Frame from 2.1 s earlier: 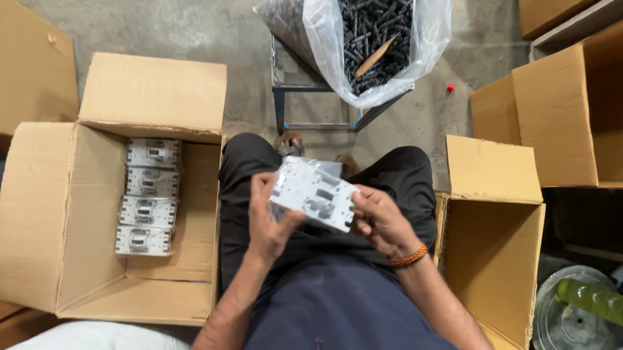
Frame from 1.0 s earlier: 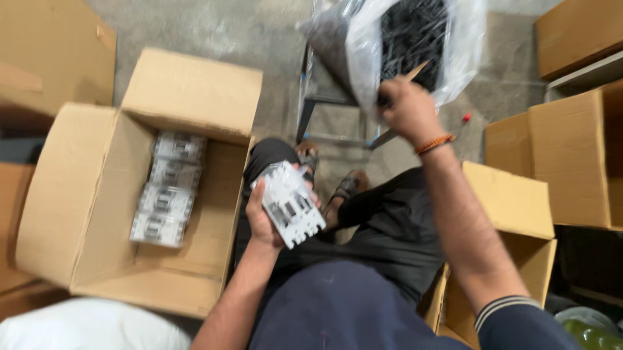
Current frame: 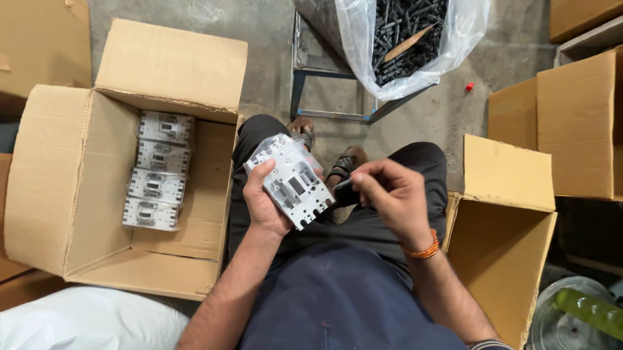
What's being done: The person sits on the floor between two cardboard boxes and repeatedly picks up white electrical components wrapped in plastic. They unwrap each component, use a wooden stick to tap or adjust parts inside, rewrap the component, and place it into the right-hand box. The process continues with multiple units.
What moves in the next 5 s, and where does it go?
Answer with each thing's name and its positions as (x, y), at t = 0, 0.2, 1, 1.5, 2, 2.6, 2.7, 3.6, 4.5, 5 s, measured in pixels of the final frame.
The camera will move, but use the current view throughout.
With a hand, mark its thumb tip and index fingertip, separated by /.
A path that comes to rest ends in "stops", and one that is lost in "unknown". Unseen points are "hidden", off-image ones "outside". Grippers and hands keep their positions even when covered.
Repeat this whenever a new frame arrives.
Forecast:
pointed wooden stick: (407, 44) (407, 44) (407, 44) (415, 46) (417, 94) (331, 182) (332, 182) (323, 194) (416, 76) (386, 35)
small black plastic pin: (344, 184) (324, 191) (320, 198) hidden hidden hidden hidden hidden hidden hidden
left hand: (269, 162)/(299, 150) (274, 165)/(301, 153) (287, 169)/(300, 154) (266, 162)/(293, 143) (261, 162)/(287, 142) (259, 161)/(295, 158) (260, 161)/(295, 159) (265, 164)/(295, 157) (265, 164)/(297, 150) (270, 155)/(291, 131)
right hand: (357, 175)/(356, 176) (336, 189)/(340, 183) (328, 205)/(328, 197) (400, 64)/(393, 53) (440, 83)/(444, 72) (340, 185)/(346, 169) (339, 186)/(345, 170) (327, 200)/(315, 186) (424, 84)/(434, 82) (329, 195)/(318, 175)

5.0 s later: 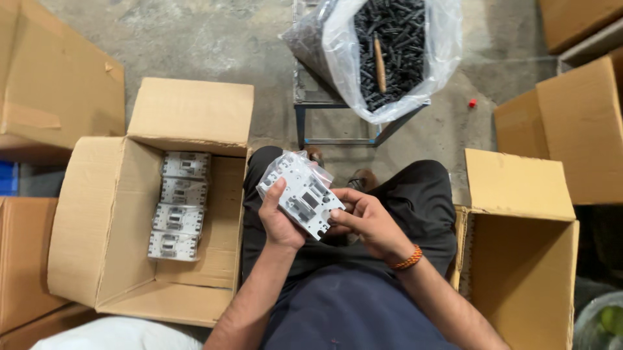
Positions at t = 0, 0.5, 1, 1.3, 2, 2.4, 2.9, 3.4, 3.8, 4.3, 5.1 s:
white circuit breaker cover in plastic wrap: (304, 196) (331, 180) (332, 183) (345, 179) (353, 201) (351, 199) (374, 202) (321, 233) (351, 242) (518, 277) hidden
left hand: (278, 182)/(296, 159) (352, 207)/(314, 173) (323, 189)/(321, 180) (363, 207)/(360, 193) (345, 189)/(346, 190) (338, 199)/(336, 200) (365, 208)/(354, 195) (321, 232)/(318, 207) (346, 256)/(345, 225) (273, 187)/(264, 177) (284, 194)/(278, 197)
right hand: (334, 214)/(324, 197) (348, 212)/(355, 185) (351, 203)/(362, 175) (367, 204)/(394, 161) (370, 208)/(374, 201) (378, 194)/(373, 192) (366, 203)/(356, 196) (339, 235)/(332, 212) (374, 255)/(374, 230) (531, 289)/(544, 284) (424, 241)/(422, 243)

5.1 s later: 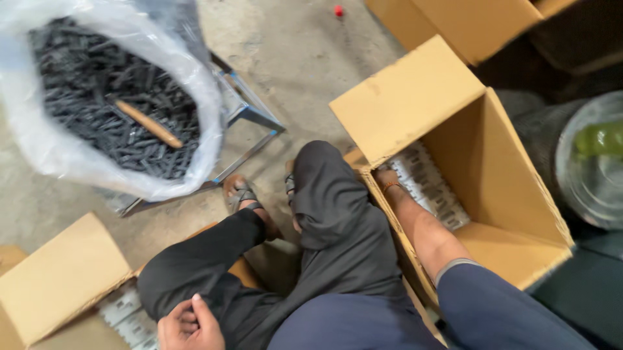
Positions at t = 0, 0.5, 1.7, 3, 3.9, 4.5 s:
white circuit breaker cover in plastic wrap: outside outside outside (226, 291) (209, 285) (221, 290)
left hand: (196, 294)/(192, 303) (169, 330)/(170, 331) outside (205, 278)/(221, 263) (182, 294)/(185, 281) (155, 310)/(140, 310)
right hand: (376, 171)/(379, 172) (391, 114)/(392, 108) (243, 242)/(242, 239) (264, 265)/(253, 245) (252, 262)/(248, 243) (274, 244)/(267, 235)

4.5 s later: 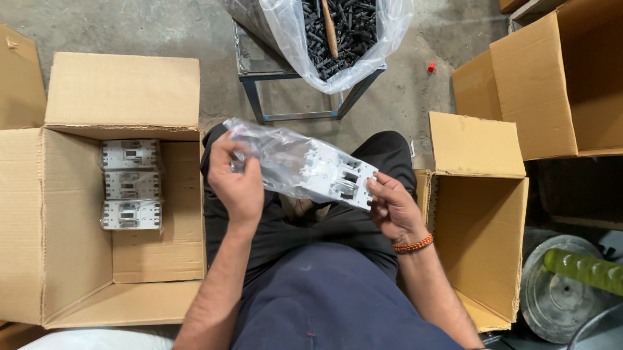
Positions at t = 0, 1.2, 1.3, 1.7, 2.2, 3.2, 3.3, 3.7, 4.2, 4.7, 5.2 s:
white circuit breaker cover in plastic wrap: (336, 176) (254, 177) (254, 176) (259, 174) (261, 178) (253, 181) (253, 179) (252, 179) (248, 175) stops
pointed wooden stick: (330, 29) (330, 29) (330, 29) (330, 29) (330, 29) (330, 29) (332, 25) (357, 39) (302, 171) (280, 189) (270, 193)
small black plastic pin: hidden hidden hidden (370, 52) (295, 184) hidden hidden hidden hidden hidden hidden
left hand: (253, 155)/(250, 145) (238, 179)/(271, 151) (239, 180)/(272, 152) (248, 180)/(273, 146) (243, 164)/(274, 151) (240, 172)/(270, 156) (239, 171)/(269, 154) (237, 171)/(272, 157) (233, 166)/(264, 150) (232, 167)/(262, 151) (240, 166)/(261, 150)
right hand: (371, 180)/(360, 174) (364, 50)/(365, 47) (368, 49)/(368, 51) (367, 42)/(367, 41) (307, 187)/(303, 176) (339, 53)/(349, 49) (334, 46)/(347, 42) (371, 44)/(376, 38) (325, 166)/(323, 154) (308, 186)/(297, 175) (292, 195)/(278, 181)

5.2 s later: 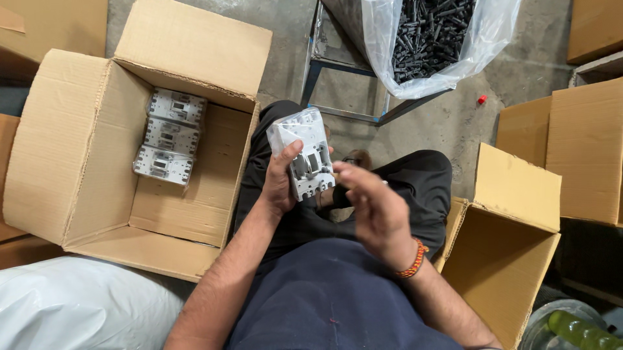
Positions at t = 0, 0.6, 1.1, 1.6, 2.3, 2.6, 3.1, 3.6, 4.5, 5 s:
white circuit breaker cover in plastic wrap: (304, 156) (301, 153) (303, 154) (301, 154) (318, 156) (332, 152) (356, 154) (371, 153) (368, 183) (341, 203)
pointed wooden stick: (349, 181) (356, 168) (360, 173) (391, 157) (401, 37) stops
left hand: (298, 144)/(317, 133) (294, 142)/(316, 138) (299, 145)/(318, 135) (297, 152)/(314, 133) (314, 154)/(328, 137) (323, 150)/(304, 120) (341, 147)/(348, 134) (383, 168)/(387, 157) (374, 225)/(384, 178) (345, 202)/(337, 180)
right hand: (351, 187)/(346, 170) (360, 174)/(360, 157) (358, 172)/(370, 165) (395, 156)/(404, 151) (352, 184)/(343, 171) (353, 182)/(357, 160) (365, 189)/(377, 161) (385, 184)/(407, 151) (375, 174)/(357, 169) (352, 204)/(348, 185)

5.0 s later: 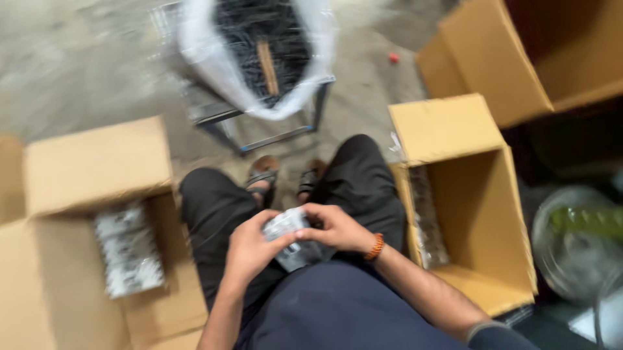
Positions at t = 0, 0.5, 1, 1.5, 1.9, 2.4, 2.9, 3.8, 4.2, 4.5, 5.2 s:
white circuit breaker cover in plastic wrap: (292, 238) (360, 210) (415, 223) (395, 204) hidden hidden hidden hidden hidden hidden hidden
white circuit breaker cover in plastic wrap: (134, 274) (134, 274) (134, 274) (134, 274) (134, 274) (131, 280) (113, 280) (243, 220) (244, 226) (248, 228) (278, 211)
left hand: (294, 235)/(281, 218) (282, 224)/(284, 212) (198, 225)/(186, 223) (206, 220)/(195, 223) (195, 232)/(190, 232) (143, 273)/(149, 276) (131, 285)/(122, 280) (231, 219)/(233, 203) (226, 222)/(230, 208) (224, 221)/(234, 211) (188, 218)/(196, 211)
right hand: (297, 236)/(290, 218) (377, 206)/(370, 190) (419, 213)/(418, 220) (391, 203)/(389, 218) (379, 192)/(381, 203) (436, 151)/(431, 158) (441, 134)/(430, 136) (298, 193)/(299, 191) (299, 209)/(286, 198) (293, 207)/(287, 200) (320, 195)/(312, 187)

